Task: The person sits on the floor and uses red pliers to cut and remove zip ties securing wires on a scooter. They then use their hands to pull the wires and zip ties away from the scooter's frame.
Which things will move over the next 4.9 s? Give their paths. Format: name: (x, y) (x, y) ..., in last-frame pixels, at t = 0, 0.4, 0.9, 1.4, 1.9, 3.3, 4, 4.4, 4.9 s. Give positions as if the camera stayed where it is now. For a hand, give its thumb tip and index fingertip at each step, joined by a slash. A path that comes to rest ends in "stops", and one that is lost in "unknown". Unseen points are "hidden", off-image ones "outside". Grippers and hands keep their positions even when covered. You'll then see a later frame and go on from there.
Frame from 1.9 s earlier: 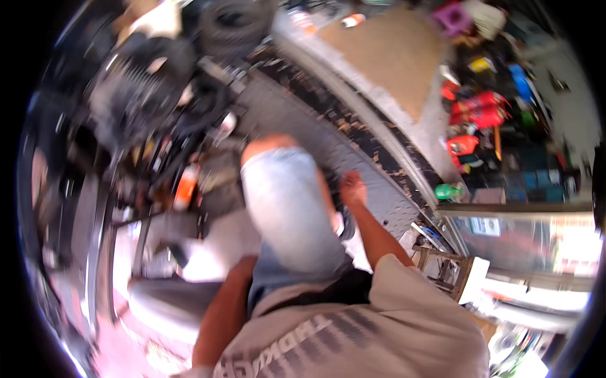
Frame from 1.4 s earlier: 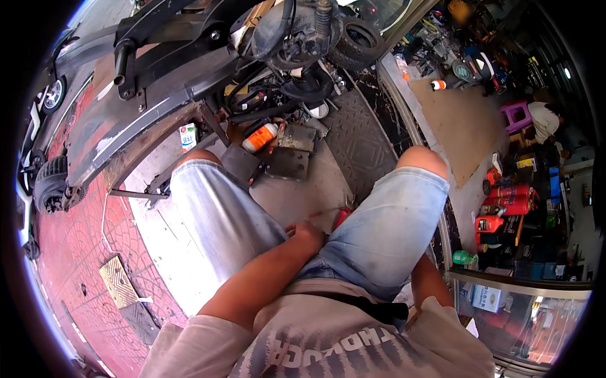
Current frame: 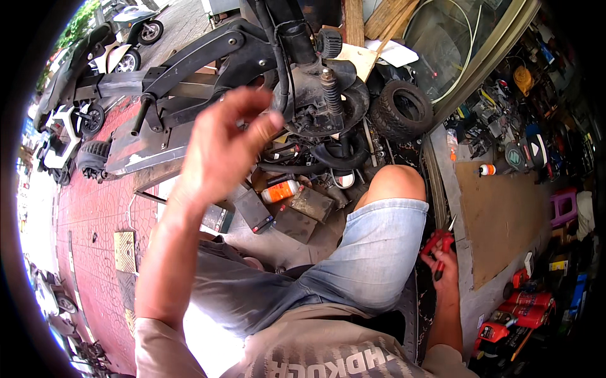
red-handled pliers: (441, 246) (493, 154) (409, 139) (419, 89) (390, 38) (398, 57) (390, 133) (385, 113) (385, 126)
left hand: (278, 119)/(266, 102) outside outside unknown
right hand: (439, 253)/(436, 239) (479, 182)/(472, 161) (404, 142)/(400, 141) (400, 100)/(397, 97) (363, 62)/(392, 68) (384, 76)/(405, 86) (430, 158)/(416, 142) (423, 137)/(420, 119) (430, 148)/(414, 130)

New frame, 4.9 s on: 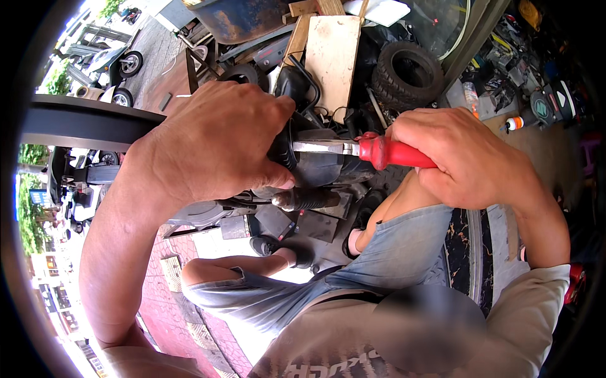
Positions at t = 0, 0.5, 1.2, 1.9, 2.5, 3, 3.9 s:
red-handled pliers: (371, 150) (367, 150) (363, 158) (368, 150) (368, 152) (371, 154) (357, 147)
right hand: (434, 169)/(411, 148) (413, 165)/(403, 138) (397, 222)/(397, 143) (406, 179)/(373, 138) (419, 170)/(389, 153) (404, 182)/(386, 158) (382, 176)/(393, 158)

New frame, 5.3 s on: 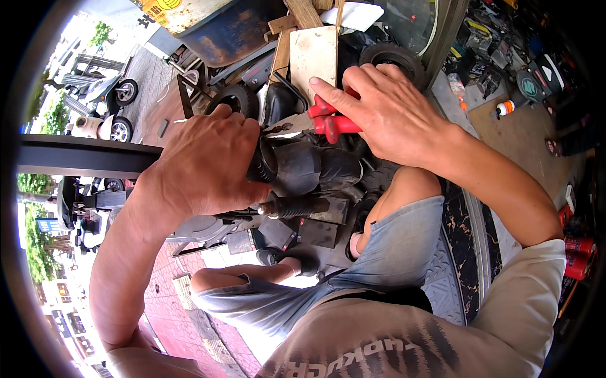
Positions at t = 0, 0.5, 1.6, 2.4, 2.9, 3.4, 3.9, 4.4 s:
red-handled pliers: (324, 120) (321, 126) (343, 169) (345, 172) (345, 189) (339, 249) (335, 245) (342, 241)
left hand: (256, 187)/(237, 146) (260, 189)/(237, 148) (255, 181)/(242, 145) (259, 191)/(246, 152) (261, 189)/(246, 152) (259, 202)/(258, 189) (259, 204)/(259, 184) (256, 208)/(260, 182)
right hand: (362, 112)/(316, 83) (360, 130)/(347, 105) (370, 201)/(379, 191) (360, 196)/(370, 199) (352, 215)/(348, 215) (337, 283)/(331, 264) (333, 273)/(327, 255) (343, 270)/(335, 244)

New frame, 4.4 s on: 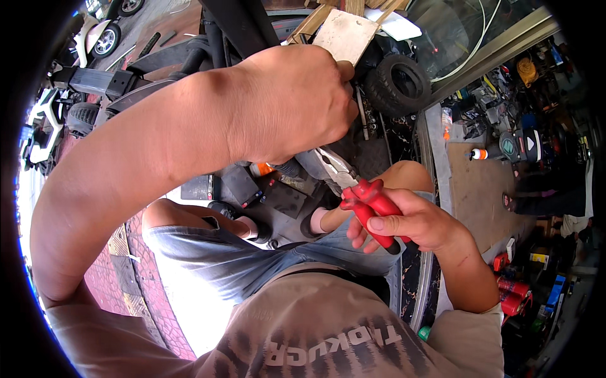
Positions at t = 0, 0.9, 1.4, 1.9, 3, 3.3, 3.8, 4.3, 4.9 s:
left hand: (284, 136)/(308, 109) (292, 128)/(307, 80) (314, 127)/(320, 80) (295, 121)/(314, 90) (299, 137)/(319, 86) (301, 137)/(314, 90) (300, 137)/(315, 87) (304, 141)/(330, 76) (339, 206)/(356, 219)
right hand: (367, 222)/(345, 201) (407, 199)/(408, 204) (427, 52)/(366, 40) (411, 161)/(374, 7) (366, 88)/(352, 122) (359, 90)/(357, 120) (366, 83)/(351, 119) (359, 79)/(345, 115) (382, 218)/(393, 212)

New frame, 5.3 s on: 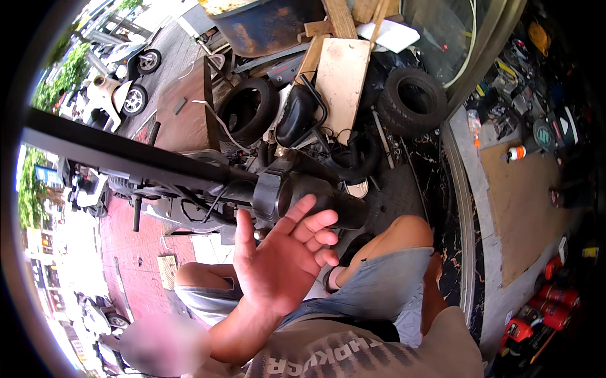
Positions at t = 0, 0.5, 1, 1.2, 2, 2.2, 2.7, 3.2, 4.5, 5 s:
red-handled pliers: hidden (422, 199) (374, 216) (375, 215) (378, 221) (373, 220) (361, 234) (363, 229) (366, 218) (355, 224)
left hand: (232, 211)/(312, 198) (260, 181)/(307, 173) (276, 179)/(317, 175) (278, 177)/(321, 175) (279, 174)/(324, 185) (273, 172)/(318, 189) (264, 173)/(313, 187) (267, 172)/(313, 188) (252, 166)/(308, 185) (249, 172)/(305, 190)
right hand: (426, 258)/(435, 255) (430, 237)/(412, 205) (389, 254)/(383, 226) (389, 253)/(386, 222) (395, 253)/(387, 227) (392, 255)/(379, 223) (372, 265)/(359, 193) (374, 262)/(381, 226) (384, 261)/(389, 234) (369, 266)/(378, 262)

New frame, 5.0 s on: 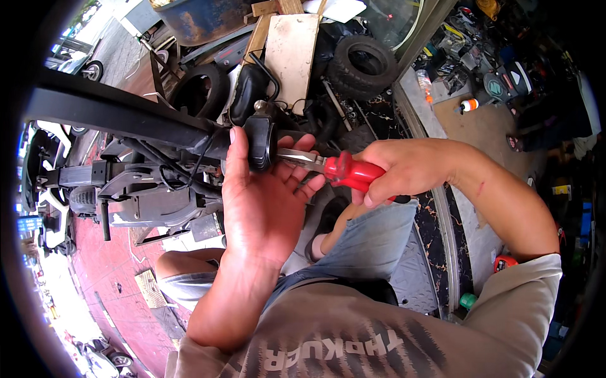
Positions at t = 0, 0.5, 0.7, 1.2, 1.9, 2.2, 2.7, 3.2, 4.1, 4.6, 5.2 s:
red-handled pliers: (341, 168) (334, 163) (335, 161) (332, 159) (320, 151) (322, 148) (324, 139) (397, 135) (414, 138) (414, 139) (380, 130)
left hand: (228, 130)/(287, 140) (231, 132)/(287, 142) (235, 132)/(288, 141) (237, 140)/(290, 156) (245, 175)/(242, 102) (250, 163)/(240, 114) (242, 166)/(240, 129) (321, 290)/(302, 282) (310, 239)/(307, 237) (310, 240)/(306, 238) (297, 263)/(294, 246)
right hand: (365, 205)/(371, 203) (343, 197)/(361, 193) (335, 194)/(356, 189) (341, 195)/(351, 186) (344, 183)/(346, 155) (346, 186)/(340, 141) (347, 166)/(337, 126) (390, 138)/(383, 130) (419, 129)/(409, 123) (418, 128)/(410, 124) (376, 156)/(364, 132)

